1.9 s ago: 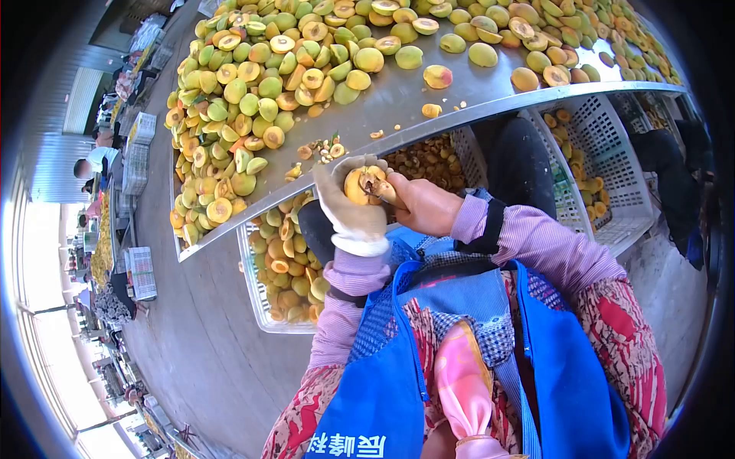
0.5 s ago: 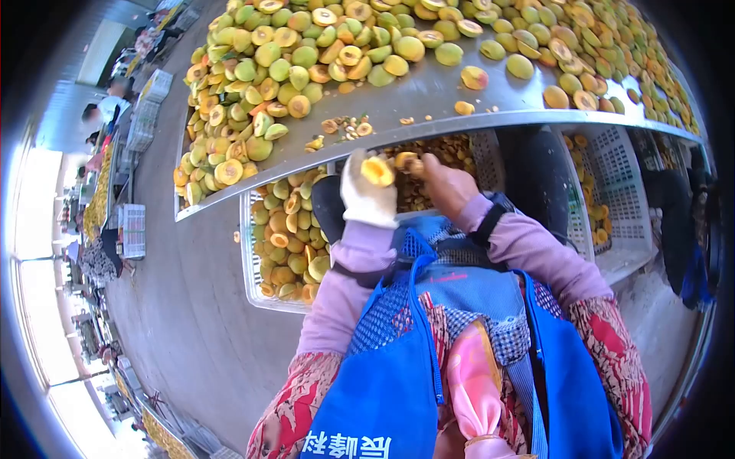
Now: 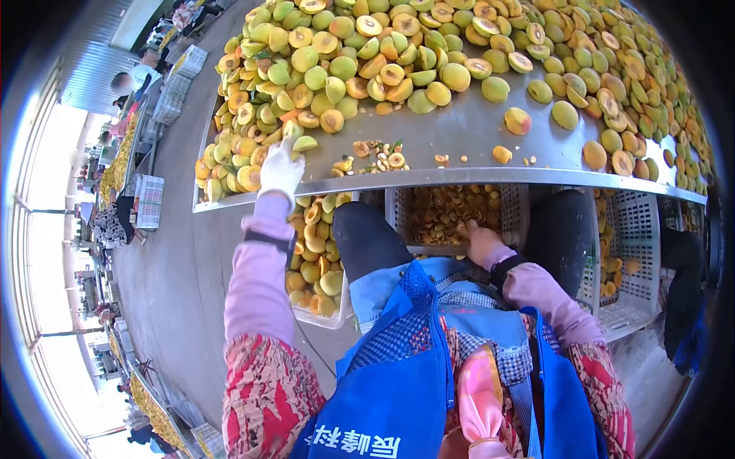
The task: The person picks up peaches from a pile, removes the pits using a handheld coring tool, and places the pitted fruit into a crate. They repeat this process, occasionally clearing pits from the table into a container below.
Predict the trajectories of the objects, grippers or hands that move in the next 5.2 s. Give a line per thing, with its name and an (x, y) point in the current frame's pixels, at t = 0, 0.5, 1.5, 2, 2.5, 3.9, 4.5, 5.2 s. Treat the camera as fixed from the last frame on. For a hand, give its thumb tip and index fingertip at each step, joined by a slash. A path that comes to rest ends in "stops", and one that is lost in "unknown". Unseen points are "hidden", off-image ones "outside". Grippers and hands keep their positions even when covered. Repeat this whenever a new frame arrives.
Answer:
wooden-handled coring tool: (464, 229) (449, 210) (445, 219) (447, 232) (463, 245) (447, 214) (447, 213) (443, 225)
pale green peach half: (292, 131) (337, 152) (439, 213) (436, 217) (453, 234) hidden hidden hidden
yellow peach half: hidden hidden hidden hidden hidden (353, 131) (433, 201) (440, 214)
left hand: (299, 157)/(293, 135) (338, 149)/(347, 143) (411, 172)/(448, 191) (423, 173)/(450, 201) (450, 195)/(466, 223) (363, 129)/(358, 125) (416, 181)/(436, 174) (435, 172)/(453, 206)
right hand: (470, 243)/(469, 220) (446, 229)/(455, 219) (448, 247)/(451, 224) (447, 268)/(443, 259) (460, 275)/(463, 268) (441, 235)/(449, 234) (440, 233)/(456, 220) (436, 251)/(440, 236)

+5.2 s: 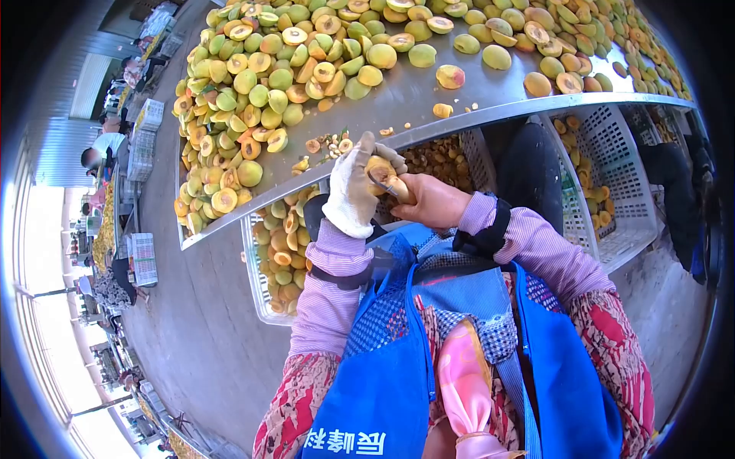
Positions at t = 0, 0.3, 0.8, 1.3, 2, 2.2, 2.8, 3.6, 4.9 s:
wooden-handled coring tool: (394, 186) (402, 187) (412, 185) (425, 184) (408, 172) (413, 178) (432, 201) (402, 157) (423, 155)
yellow peach half: (380, 172) (385, 175) (390, 170) (410, 166) (304, 198) hidden hidden hidden hidden
yellow-green peach half: (277, 140) (277, 140) (277, 140) (277, 140) (277, 140) (277, 140) (300, 130) (381, 146) (392, 187)
left hand: (363, 135)/(392, 161) (379, 140)/(400, 169) (365, 137)/(396, 156) (386, 131)/(416, 153) (301, 181)/(296, 179) (261, 183)/(249, 182) (298, 125)/(309, 123) (363, 147)/(362, 121) (391, 181)/(388, 159)
right hand: (394, 212)/(395, 198) (407, 221)/(414, 216) (412, 220)/(424, 213) (431, 206)/(434, 204) (409, 202)/(415, 199) (433, 210)/(438, 195) (431, 208)/(432, 199) (398, 180)/(406, 173) (412, 189)/(405, 181)

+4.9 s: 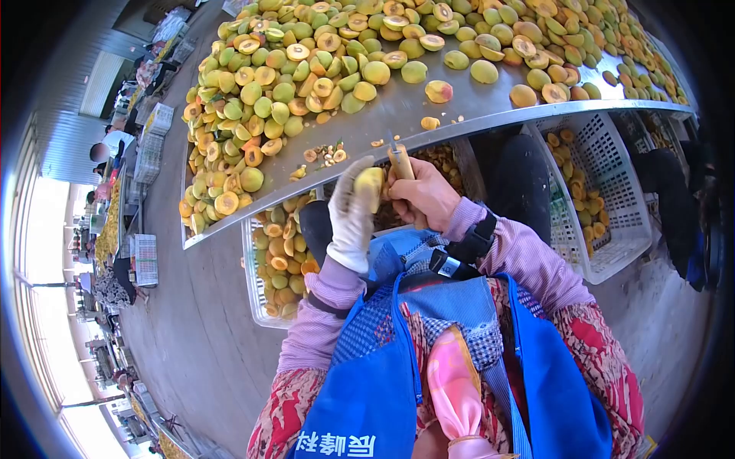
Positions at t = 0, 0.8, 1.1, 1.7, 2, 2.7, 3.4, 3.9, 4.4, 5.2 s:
wooden-handled coring tool: (401, 161) (373, 192) (385, 198) (384, 213) (380, 203) (423, 208) (410, 163) (377, 170) (372, 174) (388, 151)
yellow-green peach half: (369, 187) (354, 187) (362, 189) (369, 196) (364, 197) hidden hidden hidden hidden hidden
red-blushed peach half: (439, 91) (439, 91) (439, 91) (439, 91) (439, 91) (439, 91) (362, 118) (363, 160) (359, 161) (365, 166)
left hand: (369, 183)/(369, 164) (307, 175)/(355, 166) (321, 165)/(370, 164) (359, 170)/(382, 185) (340, 167)/(374, 183) (324, 141)/(321, 130) (339, 105)/(368, 106) (337, 147)/(358, 143) (327, 147)/(350, 142) (373, 178)/(362, 146)
right hand: (390, 191)/(384, 185) (376, 213)/(381, 191) (386, 222)/(383, 201) (387, 239)/(389, 232) (392, 214)/(390, 202) (430, 217)/(431, 210) (406, 180)/(410, 174) (374, 185)/(380, 162) (378, 192)/(382, 172) (373, 177)/(379, 153)

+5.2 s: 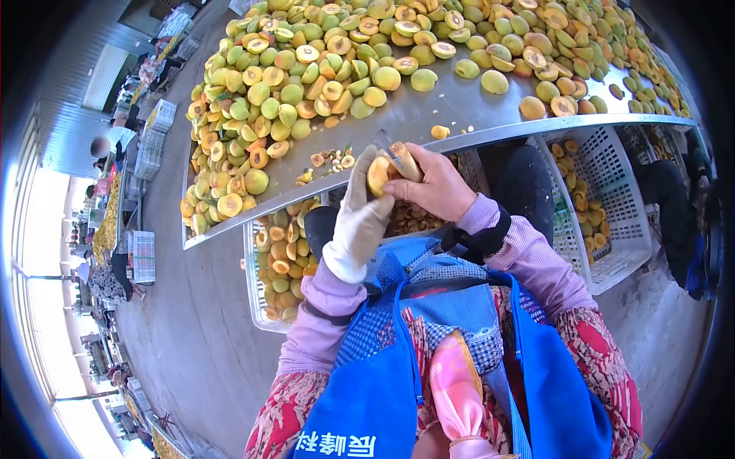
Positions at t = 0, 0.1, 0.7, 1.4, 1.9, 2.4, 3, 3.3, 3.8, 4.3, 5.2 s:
wooden-handled coring tool: (403, 161) (408, 163) (394, 190) (386, 207) (387, 212) (392, 212) (397, 217) (399, 198) (429, 215) (402, 160) (351, 70)
red-blushed peach half: (379, 176) (378, 182) (367, 189) (367, 201) (369, 206) (378, 199) (382, 197) (389, 198) hidden hidden hidden
heap of peach halves: (299, 75) (299, 75) (299, 75) (299, 75) (299, 75) (299, 75) (299, 75) (299, 75) (299, 75) (299, 75) (268, 96)
left hand: (388, 188)/(377, 154) (394, 197)/(370, 157) (330, 175)/(360, 160) (317, 176)/(373, 181) (326, 176)/(373, 183) (358, 167)/(383, 184) (358, 172)/(381, 177) (369, 185)/(379, 189) (295, 277)/(282, 279) (280, 144)/(266, 141) (220, 127)/(214, 138)
right hand: (388, 187)/(394, 162) (391, 188)/(392, 167) (392, 208)/(403, 193) (388, 230)/(392, 206) (396, 231)/(394, 208) (403, 230)/(399, 215) (397, 235)/(399, 219) (413, 212)/(414, 204) (436, 223)/(430, 212) (437, 229)/(436, 221) (350, 83)/(354, 69)

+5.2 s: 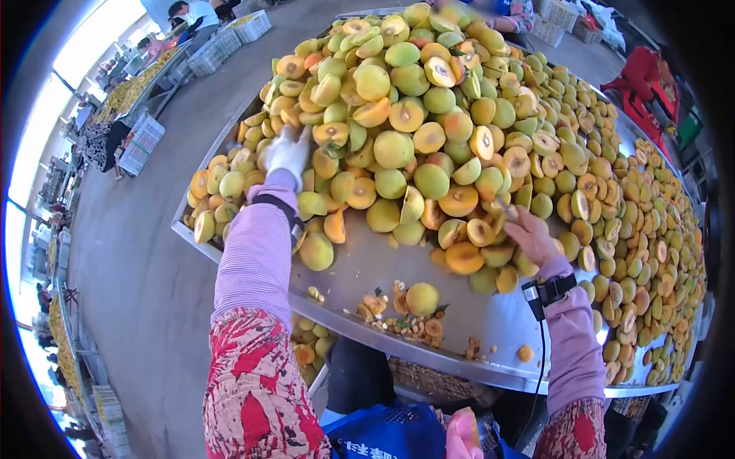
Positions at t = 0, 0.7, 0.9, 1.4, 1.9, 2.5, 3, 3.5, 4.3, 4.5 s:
wooden-handled coring tool: (509, 212) (539, 296) (533, 295) (537, 291) (575, 325) (553, 408) (489, 434) (467, 438) (451, 440) (446, 438)
golden peach half: hidden hidden hidden hidden (448, 345) (478, 337) (489, 411) (469, 432) (451, 431) (446, 430)
heap of peach halves: (396, 143) (381, 199) (385, 186) (393, 198) (455, 228) (464, 249) stops
left hand: (307, 128)/(289, 131) (463, 238)/(450, 213) (300, 122)/(289, 118) (296, 125)/(301, 124) (449, 177)/(432, 170) (483, 342)/(471, 321) (493, 401)/(496, 396) (459, 427)/(479, 414) (463, 415)/(465, 414) (460, 413)/(461, 416)
right hand: (499, 230)/(509, 209) (527, 317)/(535, 296) (523, 320)/(527, 300) (524, 314)/(529, 298) (576, 317)/(572, 303) (540, 414)/(545, 401) (477, 449)/(486, 434) (456, 449)/(471, 439) (437, 456)/(437, 443) (435, 454)/(435, 443)

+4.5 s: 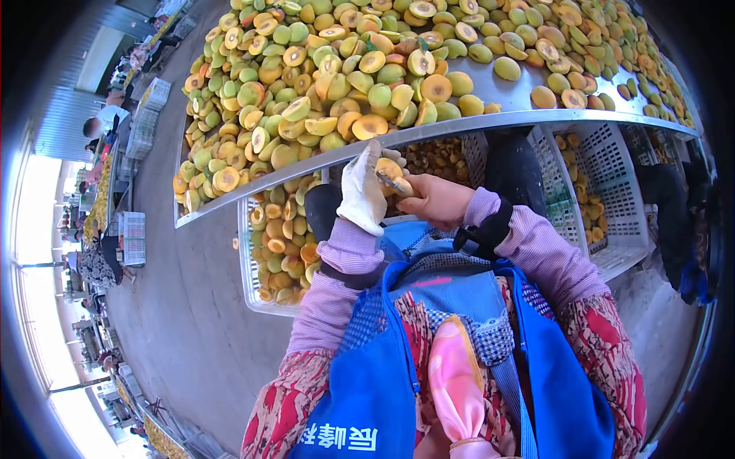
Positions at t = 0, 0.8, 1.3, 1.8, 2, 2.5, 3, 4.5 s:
wooden-handled coring tool: (399, 185) (424, 185) (418, 184) (389, 178) (387, 178) (398, 177) (406, 177) (437, 203)
golden peach half: (388, 174) (410, 169) (409, 172) (378, 177) (373, 177) (387, 171) (395, 172) hidden
left hand: (370, 141)/(392, 156) (384, 137)/(416, 157) (384, 148)/(405, 148) (359, 167)/(369, 159) (350, 159)/(364, 156) (371, 153)/(385, 148) (376, 153)/(391, 149) (291, 148)/(269, 149)
right hand: (402, 206)/(399, 201) (421, 202)/(425, 206) (426, 197)/(422, 181) (404, 186)/(404, 179) (400, 195)/(403, 182) (410, 196)/(412, 178) (418, 196)/(420, 180) (439, 212)/(440, 200)

